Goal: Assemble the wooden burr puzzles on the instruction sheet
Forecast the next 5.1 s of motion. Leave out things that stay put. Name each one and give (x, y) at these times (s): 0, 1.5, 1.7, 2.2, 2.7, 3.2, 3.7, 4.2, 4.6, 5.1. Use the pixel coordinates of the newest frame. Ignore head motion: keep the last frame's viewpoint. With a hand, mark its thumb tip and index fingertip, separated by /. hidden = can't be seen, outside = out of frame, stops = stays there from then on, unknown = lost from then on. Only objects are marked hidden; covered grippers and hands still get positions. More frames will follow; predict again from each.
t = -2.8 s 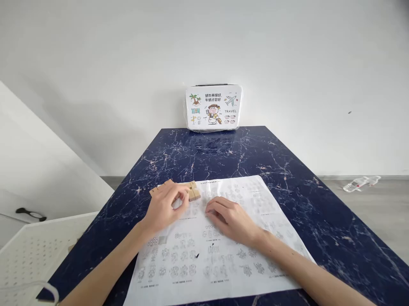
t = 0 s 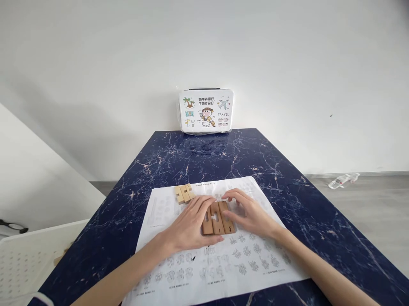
brown wooden plank with closed slot: (207, 222) (206, 213) (208, 208) (210, 209) (210, 208) (211, 211) (211, 210) (209, 207) (209, 207) (212, 214)
brown notched wooden plank: (227, 217) (227, 198) (228, 196) (225, 199) (223, 201) (224, 204) (226, 203) (226, 213) (226, 207) (227, 213)
brown wooden plank with C-shaped cutout: (217, 218) (219, 227) stops
left hand: (224, 241)/(220, 201) (214, 233)/(214, 195) (214, 227)/(211, 189) (218, 228)/(210, 188) (218, 228)/(209, 189) (219, 232)/(210, 192) (218, 231)/(212, 191) (213, 228)/(211, 187) (214, 231)/(210, 188) (218, 240)/(213, 192)
right hand: (226, 213)/(222, 201) (233, 201)/(236, 199) (234, 199)/(235, 197) (234, 194)/(233, 204) (232, 198)/(232, 208) (233, 203)/(231, 210) (234, 200)/(233, 212) (235, 216)/(236, 228) (234, 209)/(235, 220) (234, 215)/(233, 226)

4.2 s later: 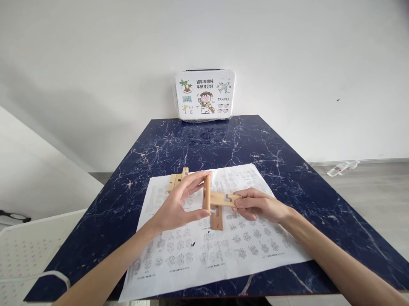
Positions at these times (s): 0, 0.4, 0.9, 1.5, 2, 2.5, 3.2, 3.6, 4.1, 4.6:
brown wooden plank with closed slot: (207, 194) (207, 194) (210, 201) (219, 208) (216, 207) (215, 206) (213, 195) (211, 197) (204, 188) (208, 195)
brown notched wooden plank: (225, 200) (225, 194) (225, 200) (215, 205) (214, 205) (217, 204) (218, 195) (216, 195) (212, 188) (214, 198)
brown wooden plank with C-shaped cutout: (217, 216) (217, 216) (217, 216) (217, 216) (217, 216) (217, 216) (217, 216) (217, 216) (217, 212) (231, 185)
left hand: (211, 215)/(208, 174) (212, 218)/(208, 175) (216, 226)/(211, 179) (224, 239)/(219, 184) (223, 236)/(218, 184) (221, 234)/(217, 183) (217, 209)/(211, 175) (209, 192)/(207, 201) (201, 183)/(203, 192) (205, 188)/(205, 196)
right hand: (234, 203)/(235, 214) (233, 196)/(233, 207) (233, 202)/(232, 213) (227, 208)/(225, 220) (225, 207)/(224, 219) (227, 205)/(226, 218) (226, 199)/(228, 212) (222, 200)/(229, 213) (215, 219)/(219, 200) (225, 190)/(231, 175)

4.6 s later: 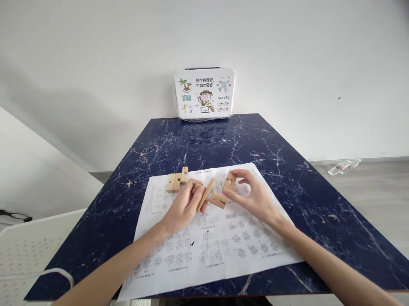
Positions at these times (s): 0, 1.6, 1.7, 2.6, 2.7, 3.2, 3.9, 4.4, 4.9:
brown wooden plank with closed slot: (206, 195) (213, 206) (214, 206) (214, 208) (215, 208) (226, 181) (251, 164) stops
brown notched wooden plank: (213, 197) (208, 198) (208, 198) (219, 209) (220, 209) (225, 185) hidden hidden hidden
brown wooden plank with C-shaped cutout: (229, 184) (219, 199) (219, 199) (223, 199) (223, 198) (225, 190) (247, 164) (252, 165) (252, 165)
pale notched wooden block: (171, 183) (171, 183) (171, 183) (171, 183) (171, 183) hidden hidden (193, 192) (195, 199)
pale notched wooden block: (177, 182) (177, 182) (177, 182) (177, 182) (177, 182) hidden hidden (199, 192) (205, 200)
pale notched wooden block: (184, 175) (184, 175) (184, 175) (184, 175) (184, 175) (184, 175) (183, 177) (204, 190) (214, 196)
left hand: (204, 187)/(204, 196) (207, 199)/(206, 202) unknown
right hand: (224, 190)/(230, 174) (215, 225)/(212, 190) (215, 223)/(212, 190) (213, 226)/(210, 186) (214, 223)/(212, 186) (221, 196)/(224, 176) (246, 164)/(253, 163) (238, 179)/(238, 164) (217, 209)/(210, 186)

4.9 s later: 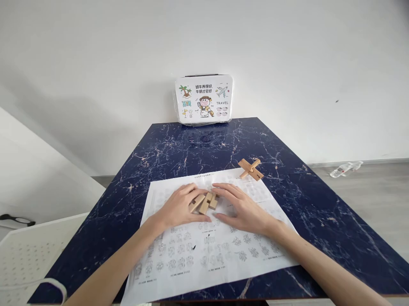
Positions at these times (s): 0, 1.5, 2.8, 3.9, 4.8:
pale notched wooden block: (196, 202) (197, 184) (209, 187) (196, 190) (196, 190)
pale notched wooden block: (205, 203) (212, 198) hidden (218, 194) (216, 188)
pale notched wooden block: (213, 200) (232, 184) (233, 179) (222, 182) (213, 196)
left hand: (212, 224)/(210, 194) (200, 186)/(205, 189) (205, 189)/(205, 192) (214, 198)/(219, 209) (217, 200)/(221, 204)
right hand: (217, 213)/(210, 190) (236, 177)/(228, 182) (233, 178)/(228, 187) (232, 182)/(220, 186) (219, 202)/(221, 203)

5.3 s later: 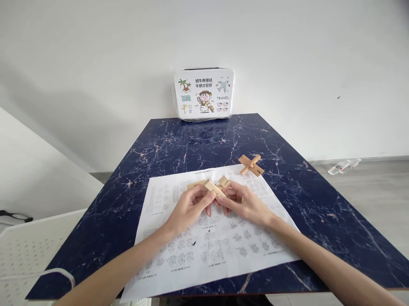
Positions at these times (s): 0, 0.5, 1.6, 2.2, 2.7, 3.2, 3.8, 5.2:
pale notched wooden block: (196, 185) (196, 185) (219, 181) (223, 191) (221, 191) (218, 197) (215, 200) (212, 209)
pale notched wooden block: (222, 184) (200, 179) (207, 187) (211, 192) (209, 191) (210, 191) (206, 197) (211, 209)
pale notched wooden block: (215, 190) (195, 179) (199, 182) (213, 200) (211, 197) (212, 198) (209, 199) (214, 209)
left hand: (217, 193)/(219, 198) (195, 177)/(196, 191) (200, 180)/(198, 192) (211, 195)/(210, 190) (209, 192)/(210, 190) (211, 196)/(213, 186) (219, 212)/(211, 182) (222, 226)/(223, 191)
right hand: (216, 199)/(220, 200) (213, 210)/(215, 205) (224, 184)/(220, 183) (222, 193)/(219, 205) (224, 196)/(210, 193) (219, 208)/(215, 185) (217, 203)/(212, 189) (218, 200)/(228, 215)

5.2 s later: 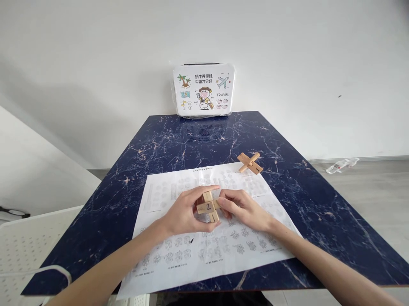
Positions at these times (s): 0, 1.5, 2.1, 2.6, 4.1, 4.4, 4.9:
pale notched wooden block: (209, 207) (228, 164) stops
pale notched wooden block: (208, 207) (228, 164) stops
pale notched wooden block: (211, 207) (228, 164) stops
left hand: (219, 223)/(221, 189) (209, 213)/(215, 217) (208, 209)/(213, 213) (202, 200)/(209, 198) (201, 202)/(207, 205) stops
right hand: (216, 198)/(226, 213) (219, 194)/(222, 200) (220, 193)/(222, 199) (222, 182)/(228, 193) (260, 158)/(262, 163) (252, 163)/(258, 163) (252, 160)/(257, 161)

